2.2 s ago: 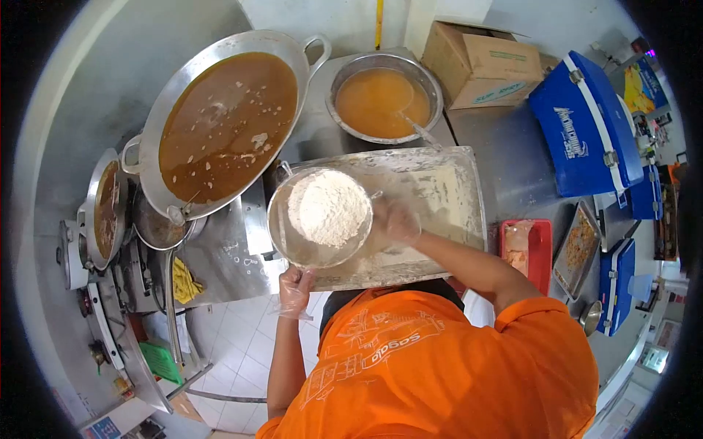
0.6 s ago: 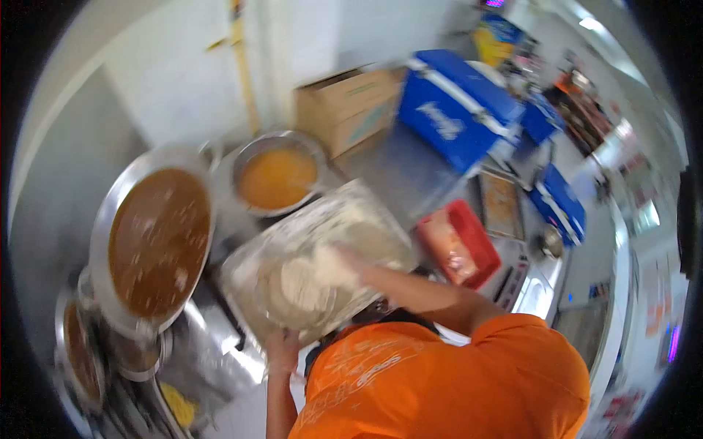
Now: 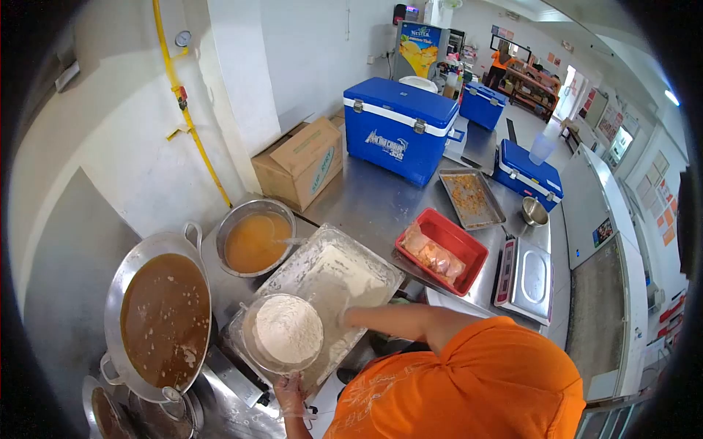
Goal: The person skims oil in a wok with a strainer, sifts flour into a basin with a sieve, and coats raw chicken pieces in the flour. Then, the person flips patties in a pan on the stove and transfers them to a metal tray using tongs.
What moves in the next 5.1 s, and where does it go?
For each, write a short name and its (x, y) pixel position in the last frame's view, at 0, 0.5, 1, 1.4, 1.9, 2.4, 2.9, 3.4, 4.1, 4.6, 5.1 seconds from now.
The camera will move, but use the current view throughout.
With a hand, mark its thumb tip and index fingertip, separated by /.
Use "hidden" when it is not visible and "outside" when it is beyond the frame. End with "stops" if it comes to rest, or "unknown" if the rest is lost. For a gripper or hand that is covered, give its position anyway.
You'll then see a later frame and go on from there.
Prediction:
round metal mesh sieve: (282, 335) (284, 338) (279, 340) (298, 316) (328, 302) (313, 311) (323, 299) (326, 288) (329, 284) (325, 280) (318, 275)
left hand: (297, 372)/(298, 378) (305, 374)/(307, 383) (301, 373)/(310, 382) (315, 346)/(328, 347) (285, 408)/(288, 411) (292, 398)/(286, 394) (302, 373)/(281, 364) (308, 315)/(283, 298) (298, 309)/(281, 300) (301, 312)/(291, 305) (295, 302)/(282, 290)
right hand: (332, 326)/(331, 322) (347, 296)/(348, 291) (318, 346)/(315, 340) (322, 325)/(321, 342) (344, 325)/(346, 322) (344, 333)/(348, 329) (355, 324)/(357, 321) (356, 298)/(362, 299) (366, 299)/(370, 300) (358, 296)/(368, 293) (354, 284)/(362, 283)

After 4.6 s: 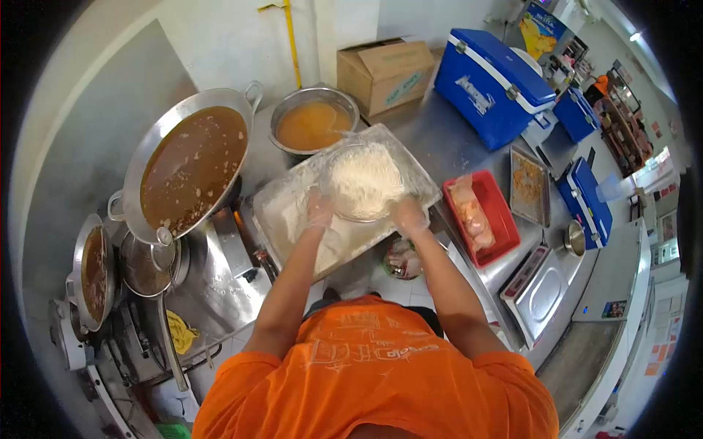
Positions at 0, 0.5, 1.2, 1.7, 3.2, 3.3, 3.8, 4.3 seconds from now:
left hand: (328, 201)/(321, 191) (327, 188)/(319, 173) (333, 200)/(325, 191) (327, 203)/(320, 198) (328, 223)/(333, 226) (352, 260)/(354, 268) (373, 278)/(373, 282) (314, 216)/(317, 216)

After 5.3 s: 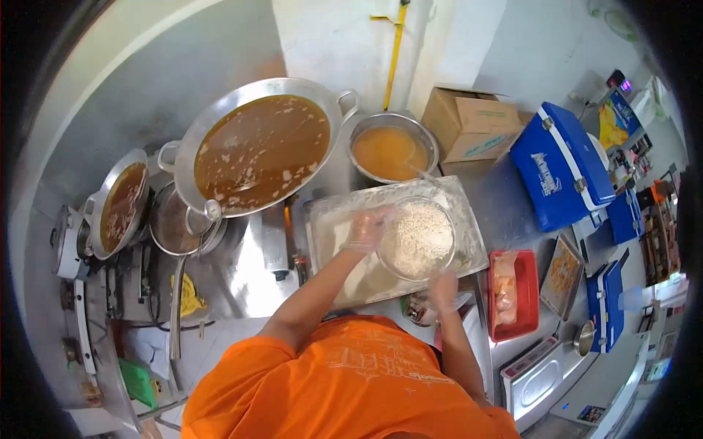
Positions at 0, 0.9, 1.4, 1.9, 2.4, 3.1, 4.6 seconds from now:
left hand: (384, 223)/(394, 210) (380, 212)/(381, 204) (375, 226)/(376, 221) (411, 243)/(406, 217) (424, 245)/(415, 218) (425, 241)/(415, 221) (403, 244)/(403, 218)
right hand: (432, 283)/(435, 288) (440, 258)/(443, 263) (434, 280)/(436, 285) (427, 272)/(429, 275) (425, 265)/(429, 270) stops

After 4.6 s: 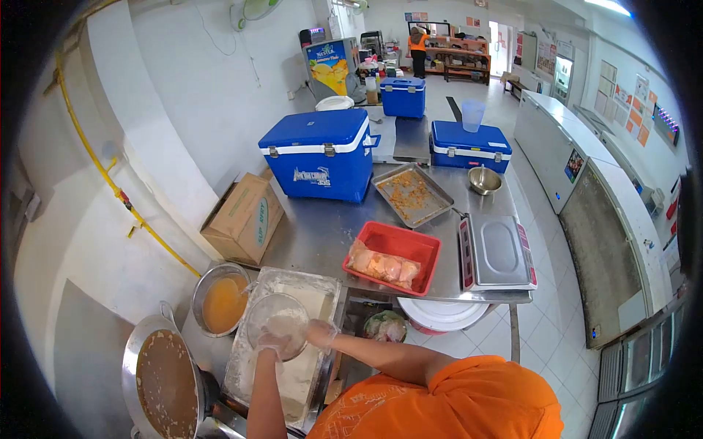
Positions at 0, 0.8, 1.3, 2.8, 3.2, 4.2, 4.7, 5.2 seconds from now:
round metal mesh sieve: (277, 326) (276, 326) (271, 341) (282, 321) (366, 324) (386, 331) (384, 332) (350, 312)
left hand: (288, 341)/(270, 329) (288, 341)/(279, 329) (288, 328)/(269, 321) (243, 348)/(254, 332) (262, 380)/(263, 379) (284, 388)/(284, 394) (284, 389)/(281, 390) (315, 396)/(304, 395)
right hand: (303, 337)/(310, 338) (303, 335)/(307, 335) (297, 343)/(305, 346) (320, 333)/(321, 330) (396, 345)/(401, 341) (404, 348)/(404, 345) (406, 355)/(405, 353) (388, 351)/(387, 346)

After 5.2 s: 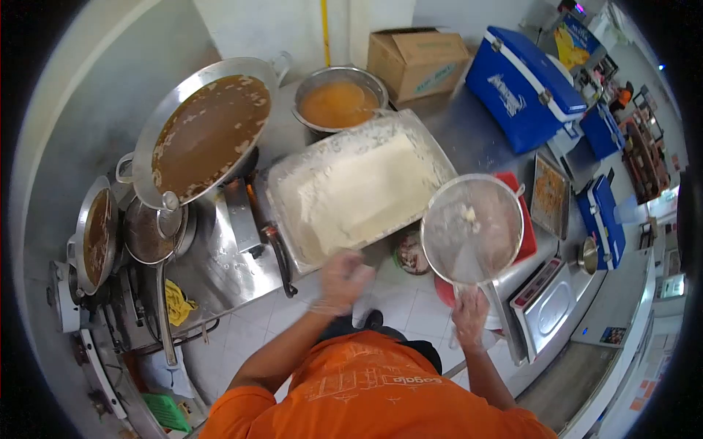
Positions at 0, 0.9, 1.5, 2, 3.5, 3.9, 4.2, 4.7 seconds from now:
round metal mesh sieve: (472, 230) (289, 210) (297, 210) (293, 189) (303, 193) (304, 191) (287, 190) (362, 177)
left hand: (370, 268)/(360, 258) (312, 244)/(321, 253) (315, 245)/(322, 249) (309, 237)/(302, 225) (313, 230)/(316, 243) (311, 231)/(312, 247) (301, 236)/(303, 246) (355, 213)/(349, 225)
right hand: (461, 293)/(465, 289) (314, 186)/(311, 179) (311, 216)/(303, 221) (323, 203)/(310, 207) (317, 204)/(309, 212) (315, 217)/(307, 225) (340, 192)/(331, 199) (374, 175)/(368, 165)

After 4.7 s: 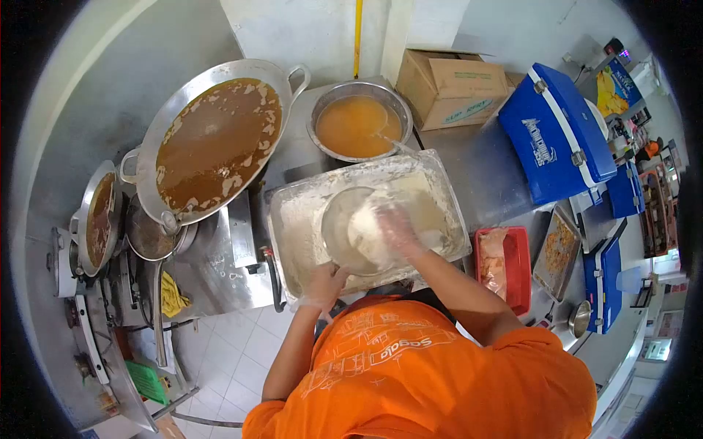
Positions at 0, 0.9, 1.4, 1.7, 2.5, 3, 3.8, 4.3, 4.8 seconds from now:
round metal mesh sieve: (364, 230) (353, 209) (383, 213) (381, 211) (385, 209) (388, 203) (356, 233) (371, 230) (364, 234)
left hand: (349, 268)/(342, 276) (328, 271)/(328, 268) (230, 354)/(236, 356) (237, 363)/(242, 366) (245, 375)/(247, 376) (248, 371)/(250, 371) (250, 340)/(252, 327) (305, 240)/(295, 230) (380, 231)/(369, 208)
right hand: (379, 223)/(374, 211) (350, 245)/(345, 241) (403, 245)/(404, 247) (395, 243)/(399, 246) (401, 242)/(399, 240) (392, 241)/(397, 237) (375, 264)/(379, 265) (388, 269)/(390, 273) (394, 261)/(398, 262)

